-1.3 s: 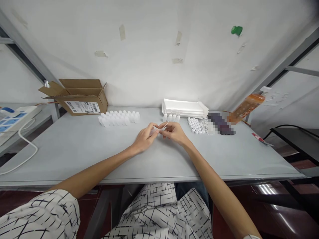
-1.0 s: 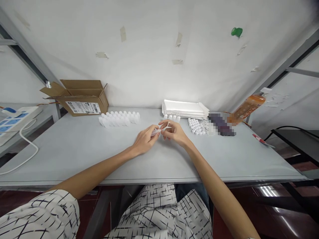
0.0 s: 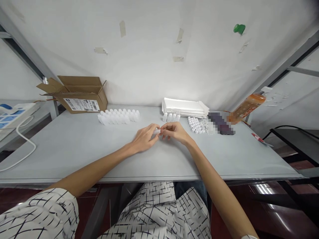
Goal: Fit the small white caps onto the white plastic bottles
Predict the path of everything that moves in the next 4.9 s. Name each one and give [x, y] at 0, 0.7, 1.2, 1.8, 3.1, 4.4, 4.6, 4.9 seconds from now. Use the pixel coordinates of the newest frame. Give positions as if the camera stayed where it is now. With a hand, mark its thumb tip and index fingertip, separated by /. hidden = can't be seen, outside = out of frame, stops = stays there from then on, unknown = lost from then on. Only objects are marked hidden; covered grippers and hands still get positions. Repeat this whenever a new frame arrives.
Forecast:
left hand: [157, 134]/[159, 131] [158, 130]/[160, 124] [160, 128]/[158, 128] [158, 130]/[159, 129] [156, 129]/[160, 126] [157, 129]/[162, 127] stops

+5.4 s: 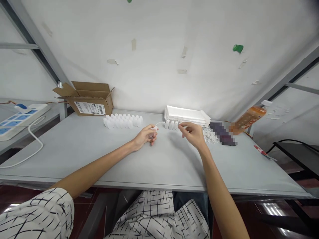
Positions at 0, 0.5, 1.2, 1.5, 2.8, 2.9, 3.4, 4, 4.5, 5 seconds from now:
small white plastic bottle: [154, 131] [152, 133] [151, 134] [155, 136] [155, 139] stops
thin translucent cap tether: [159, 123] [159, 127] [154, 128] [154, 126] [158, 131] [158, 132] [157, 132] [157, 133] hidden hidden
small white bottle cap: hidden [201, 132] [184, 132] [162, 132] [159, 139] stops
left hand: [157, 130]/[156, 130] [160, 130]/[153, 135] [155, 127]/[153, 138] [158, 128]/[158, 137] [160, 132]/[158, 141] [159, 133]/[157, 141] [159, 135]/[158, 139] stops
right hand: [180, 125]/[179, 127] [201, 131]/[201, 134] [185, 128]/[186, 132] [164, 128]/[166, 132] [157, 136]/[163, 144] [158, 135]/[165, 145] [157, 140]/[157, 139] [157, 142]/[159, 141] [156, 142]/[158, 144] [156, 141]/[160, 146]

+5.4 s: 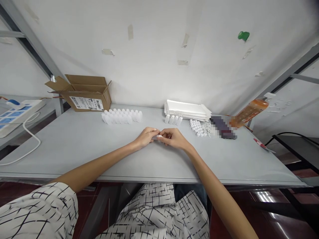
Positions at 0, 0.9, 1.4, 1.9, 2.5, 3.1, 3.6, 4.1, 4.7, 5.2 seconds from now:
left hand: [160, 131]/[159, 137] [160, 130]/[158, 138] [159, 125]/[159, 135] [157, 125]/[152, 136] [157, 126]/[154, 136] [157, 126]/[155, 136] [158, 126]/[156, 136] [159, 126]/[156, 136] [156, 125]/[154, 133] [158, 127]/[153, 137]
right hand: [157, 137]/[160, 140] [158, 131]/[166, 141] [158, 134]/[160, 137] [158, 133]/[160, 137] [159, 132]/[162, 137] [161, 132]/[161, 137] [159, 131]/[166, 140] [160, 132]/[164, 140] [157, 131]/[164, 138] [159, 130]/[167, 140]

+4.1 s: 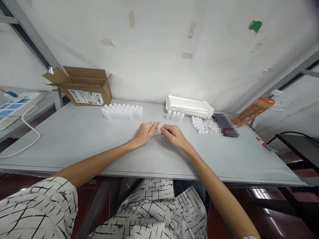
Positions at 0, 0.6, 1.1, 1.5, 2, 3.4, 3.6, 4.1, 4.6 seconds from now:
small white plastic bottle: [157, 130] [155, 129] [157, 130] [159, 139] [160, 140] [160, 129] stops
thin translucent cap tether: [160, 128] [158, 128] [160, 127] [163, 131] hidden [167, 125] stops
small white bottle cap: [159, 131] [158, 130] [160, 131] [163, 141] [163, 142] [164, 127] stops
left hand: [160, 122]/[157, 132] [157, 121]/[154, 130] [159, 123]/[154, 133] [164, 132]/[155, 140] [162, 133]/[156, 140] [165, 127]/[163, 134] stops
right hand: [161, 129]/[164, 136] [159, 128]/[165, 135] [160, 126]/[168, 136] [165, 128]/[164, 129] [161, 131]/[161, 133] [172, 123]/[172, 124] [171, 124]/[171, 125] [170, 124]/[171, 125] [169, 125]/[169, 127]

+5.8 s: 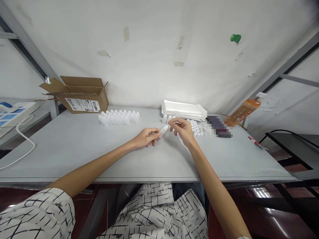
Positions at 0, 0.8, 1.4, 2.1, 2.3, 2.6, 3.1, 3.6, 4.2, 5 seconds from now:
small white plastic bottle: [161, 132] [158, 136] [154, 126] [158, 118] [158, 117] [159, 118] [161, 119] stops
thin translucent cap tether: [167, 124] [161, 130] [155, 119] hidden hidden hidden hidden hidden hidden hidden
small white bottle cap: [165, 128] [160, 133] [154, 122] [158, 114] [158, 114] [160, 114] [162, 115] stops
left hand: [162, 134]/[163, 136] [157, 139]/[156, 137] [155, 128]/[152, 129] [158, 120]/[156, 120] [159, 120]/[156, 120] [161, 122]/[157, 120] [163, 123]/[159, 122] [162, 125]/[158, 123] [138, 116]/[141, 116] [136, 117]/[137, 116]
right hand: [170, 123]/[169, 125] [172, 120]/[171, 123] [177, 123]/[174, 125] [186, 120]/[183, 119] [179, 126]/[180, 119] [176, 126]/[178, 119] [176, 125]/[175, 119] [176, 126]/[177, 119] [177, 127]/[177, 129] [175, 128]/[174, 131]

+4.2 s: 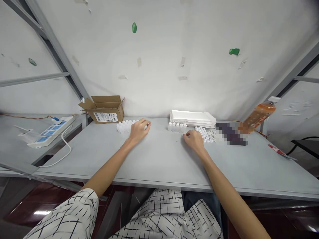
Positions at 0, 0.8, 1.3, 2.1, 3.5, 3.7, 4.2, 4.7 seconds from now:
small white plastic bottle: [147, 126] [147, 125] [147, 125] [149, 127] [154, 132] [155, 133] [154, 132] [156, 130]
thin translucent cap tether: hidden hidden hidden hidden hidden hidden [216, 137] [221, 127]
left hand: [149, 125]/[151, 125] [146, 126]/[147, 125] [147, 126]/[148, 127] [151, 127]/[151, 128] [158, 134]/[157, 131] [159, 135]/[156, 136] [158, 134]/[153, 136] [159, 132]/[153, 136]
right hand: [186, 135]/[185, 137] [183, 136]/[183, 139] [183, 135]/[183, 138] [183, 134]/[184, 139] [221, 132]/[221, 132] [221, 133]/[222, 135] [219, 137]/[219, 137] [222, 128]/[222, 131]

